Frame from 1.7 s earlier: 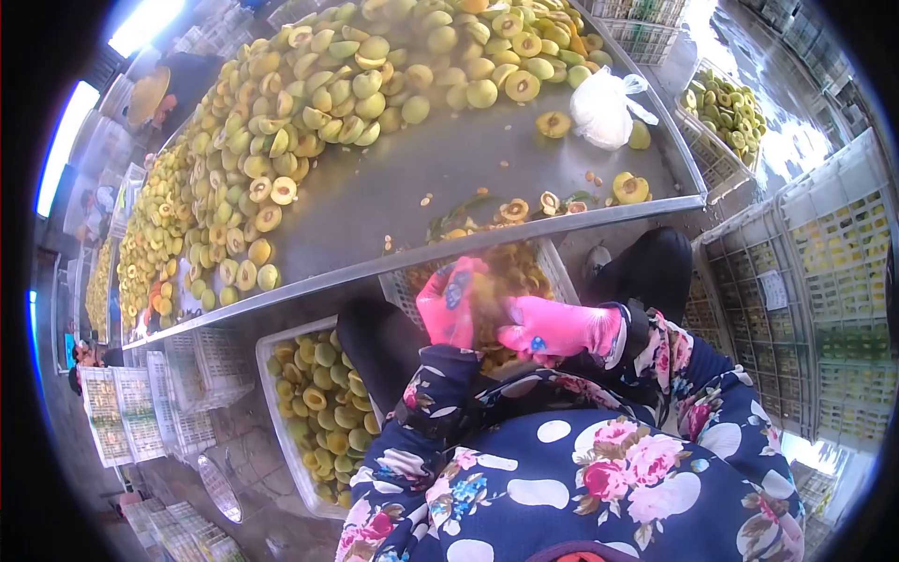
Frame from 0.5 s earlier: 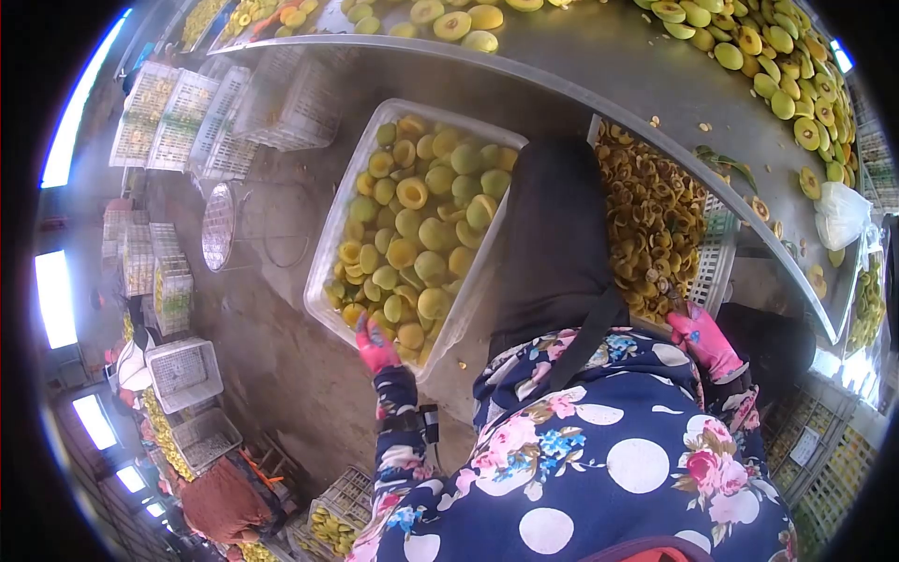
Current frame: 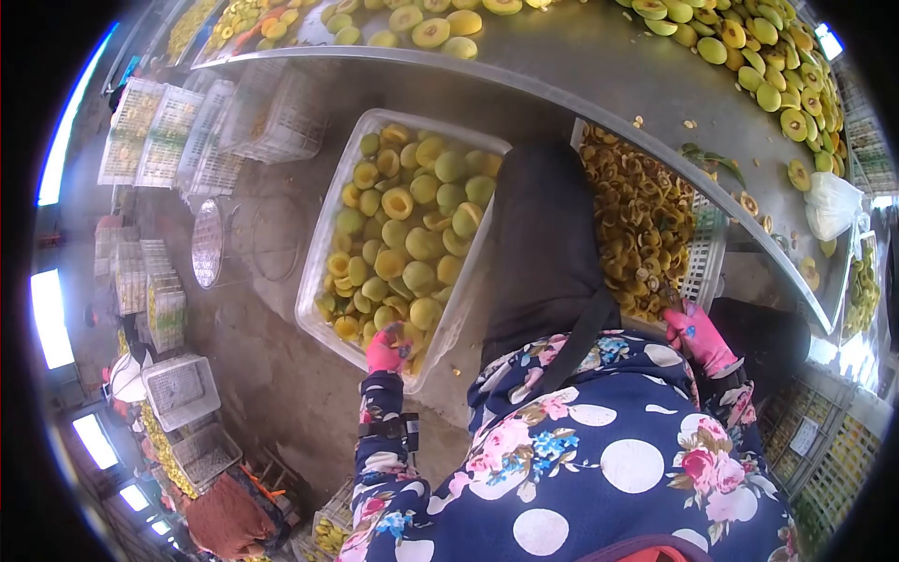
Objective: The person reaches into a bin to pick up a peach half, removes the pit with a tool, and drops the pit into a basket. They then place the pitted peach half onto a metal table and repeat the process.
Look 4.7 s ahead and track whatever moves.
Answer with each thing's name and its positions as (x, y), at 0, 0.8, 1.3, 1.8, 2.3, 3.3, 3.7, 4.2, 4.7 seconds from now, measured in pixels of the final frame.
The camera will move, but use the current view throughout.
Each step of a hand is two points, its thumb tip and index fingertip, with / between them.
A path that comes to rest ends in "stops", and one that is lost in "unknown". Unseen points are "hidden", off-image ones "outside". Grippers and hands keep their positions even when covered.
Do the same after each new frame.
metal pitting tool: (677, 301) (687, 301) (759, 307) (750, 305) (746, 296) (744, 297) (763, 291) (777, 240) (779, 268)
yellow peach half: hidden hidden hidden hidden hidden (643, 119) (679, 96) (734, 214) (714, 220)
left hand: (409, 343)/(398, 323) (494, 83)/(499, 75) outside (699, 16)/outside outside (702, 76)/(678, 47) (692, 66)/(696, 56) (760, 220)/(758, 190) (736, 221)/(734, 195)
right hand: (670, 315)/(668, 313) (676, 315)/(675, 322) (756, 312)/(747, 321) (746, 308)/(738, 317) (743, 302)/(735, 314) (739, 312)/(732, 316) (760, 302)/(746, 297) (771, 246)/(755, 225) (770, 272)/(761, 258)

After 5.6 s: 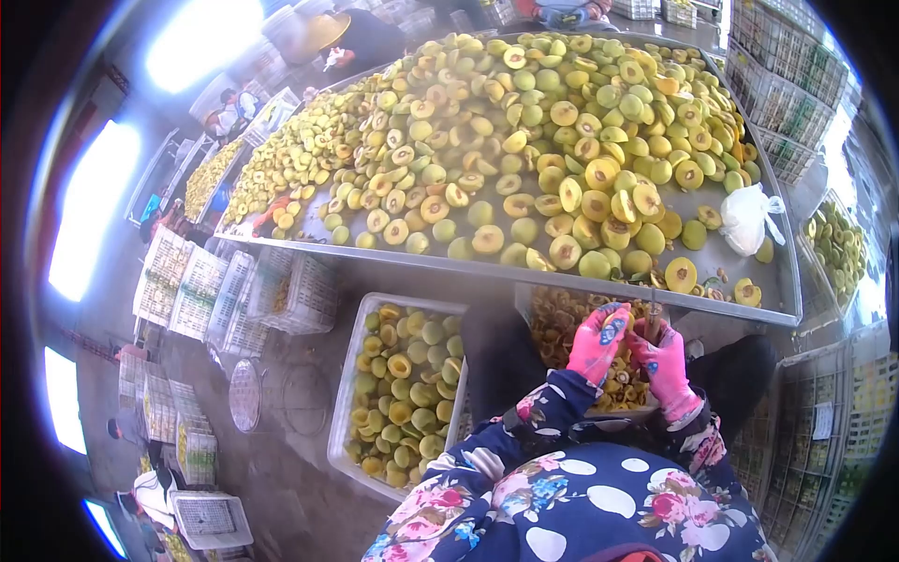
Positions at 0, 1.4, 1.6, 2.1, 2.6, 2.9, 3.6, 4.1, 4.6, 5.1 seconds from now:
metal pitting tool: (653, 318) (621, 346) (620, 345) (608, 338) (599, 346) (594, 351) (588, 366) (615, 341) (633, 370) (631, 371)
yellow peach half: (627, 332) (597, 327) (597, 327) (588, 327) (586, 330) (585, 336) (585, 357) (580, 335) (387, 382) (381, 474)
left hand: (621, 317)/(625, 307) (584, 296)/(605, 294) (582, 296)/(603, 293) (598, 307)/(592, 301) (592, 313)/(595, 308) (591, 324)/(587, 315) (590, 338)/(593, 339) (559, 303)/(577, 305) (365, 372)/(382, 360) (387, 467)/(372, 463)
right hand: (631, 332)/(634, 329) (616, 368)/(624, 339) (613, 365)/(623, 338) (603, 363)/(607, 341) (592, 368)/(585, 362) (591, 372)/(599, 371) (587, 385)/(598, 383) (617, 356)/(605, 362) (627, 382)/(630, 385) (627, 381)/(632, 386)

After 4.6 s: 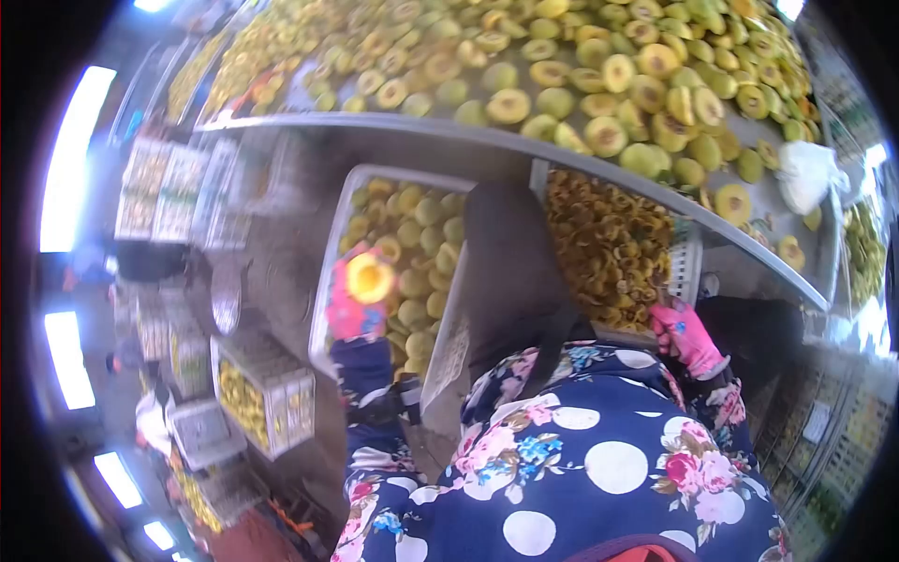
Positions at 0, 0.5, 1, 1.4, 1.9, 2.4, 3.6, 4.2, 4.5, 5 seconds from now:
metal pitting tool: (663, 298) (661, 299) (664, 299) (683, 298) (717, 262) (705, 228) (658, 280) (670, 285) (654, 307) (668, 308)
yellow peach half: (369, 277) (362, 375) hidden hidden hidden hidden hidden hidden hidden hidden
yellow-green peach half: (605, 136) (605, 136) (605, 136) (614, 135) (614, 145) (656, 239) (648, 257) (612, 236) (346, 307) hidden
left hand: (340, 268)/(363, 251) (370, 370)/(355, 366) (364, 253)/(363, 245) (626, 145)/(611, 120) (617, 135)/(605, 118) (664, 209)/(670, 211) (657, 222)/(658, 224) (629, 226)/(614, 220) (343, 298)/(341, 295) (355, 284)/(344, 282)
right hand: (655, 310)/(656, 314) (654, 310)/(658, 315) (655, 309)/(660, 318) (674, 312)/(669, 313) (706, 290)/(697, 279) (694, 249)/(687, 221) (650, 308)/(653, 299) (669, 301)/(663, 309) (656, 316)/(657, 330) (662, 318)/(665, 336)

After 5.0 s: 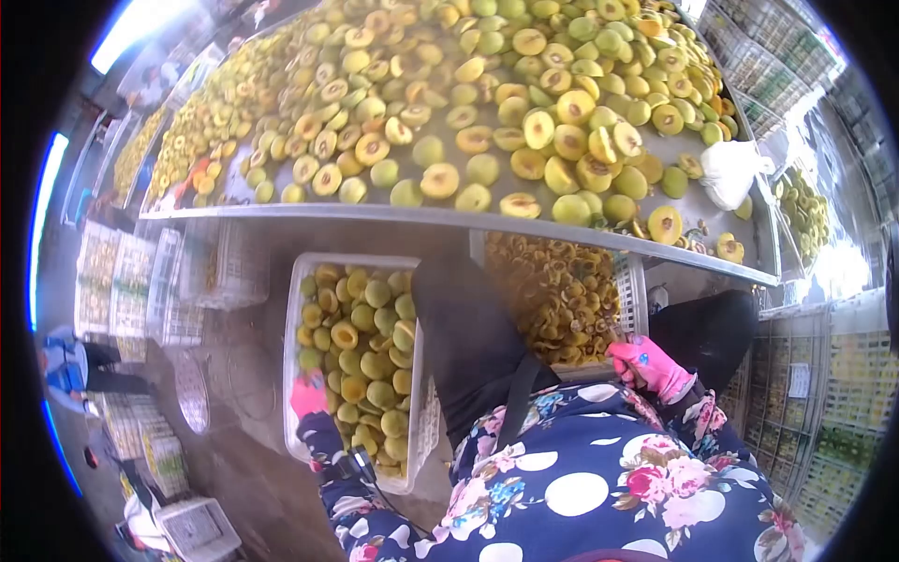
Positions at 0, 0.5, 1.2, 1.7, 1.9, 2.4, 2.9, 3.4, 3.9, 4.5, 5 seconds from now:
metal pitting tool: (617, 336) (633, 324) (619, 291) (638, 281) (637, 275) (639, 250) (616, 317) (596, 304) (581, 307) (563, 310) hidden
yellow-green peach half: (440, 180) (453, 177) (532, 245) (596, 268) (608, 273) (591, 293) (591, 290) (592, 287) (570, 276) (541, 287) (539, 293)
left hand: (319, 371)/(308, 370) (460, 185)/(446, 162) (534, 236)/(533, 220) (573, 259)/(592, 244) (599, 283)/(594, 246) (580, 267)/(601, 266) (576, 278)/(597, 248) (591, 260)/(587, 247) (571, 266)/(558, 253) (547, 273)/(538, 265) (549, 284)/(541, 275)
right hand: (613, 346)/(620, 361) (625, 342)/(628, 351) (621, 324)/(609, 318) (633, 301)/(616, 293) (630, 291)/(614, 276) (635, 283)/(637, 248) (612, 340)/(619, 324) (590, 326)/(599, 312) (580, 327)/(570, 305) (559, 331)/(554, 327) (557, 338)/(564, 339)

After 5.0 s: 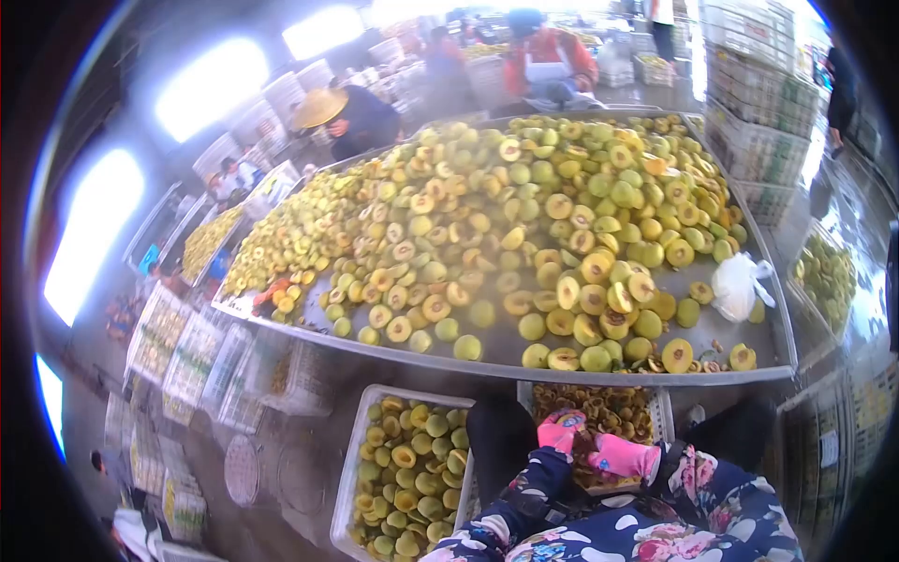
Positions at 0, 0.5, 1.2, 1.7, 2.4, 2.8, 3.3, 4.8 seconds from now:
metal pitting tool: hidden hidden hidden (568, 439) (620, 461) (624, 457) (628, 452) (639, 405)
yellow-green peach half: (575, 426) (573, 423) (572, 433) (572, 414) (385, 516) (364, 533) hidden hidden
green-skinned peach half: (468, 347) (468, 347) (468, 347) (468, 347) (468, 347) (468, 347) (468, 347) (605, 407)
left hand: (582, 417)/(575, 411) (580, 413)/(573, 405) (577, 416)/(575, 406) (572, 406)/(573, 395) (398, 511)/(378, 503) (369, 528)/(345, 532) (437, 355)/(428, 342) (590, 392)/(608, 380)
right hand: (586, 460)/(592, 461) (581, 455)/(592, 456) (573, 460)/(581, 464) (569, 455)/(584, 458) (620, 472)/(621, 471) (616, 483)/(620, 479) (623, 466)/(628, 464) (632, 416)/(624, 415)

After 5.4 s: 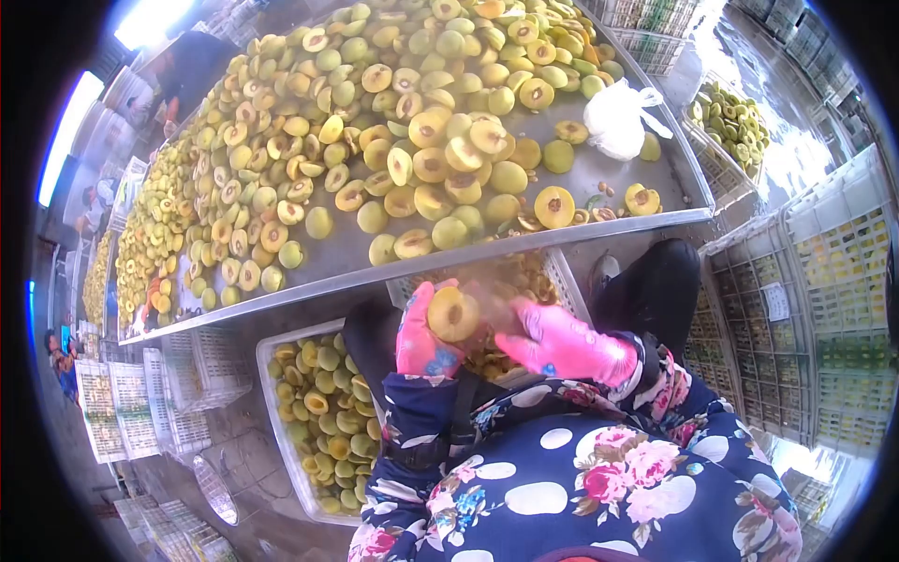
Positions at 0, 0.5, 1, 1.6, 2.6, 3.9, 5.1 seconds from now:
metal pitting tool: (503, 312) (495, 329) (492, 321) (487, 332) (479, 343) (535, 327) (506, 272)
green-skinned peach half: (452, 313) (464, 318) (463, 307) (473, 321) (472, 325) hidden hidden
green-skinned peach half: (319, 223) (319, 223) (319, 223) (319, 223) (319, 223) (319, 223) (472, 285)
left hand: (426, 290)/(454, 282) (428, 294)/(456, 281) (461, 286)/(458, 285) (472, 306)/(470, 299) (468, 310)/(474, 306) (300, 241)/(288, 227) (436, 277)/(460, 253)
right hand: (503, 336)/(508, 317) (499, 357)/(506, 340) (500, 350)/(500, 331) (497, 359)/(506, 366) (487, 365)/(518, 365) (537, 349)/(549, 356) (488, 294)/(490, 277)

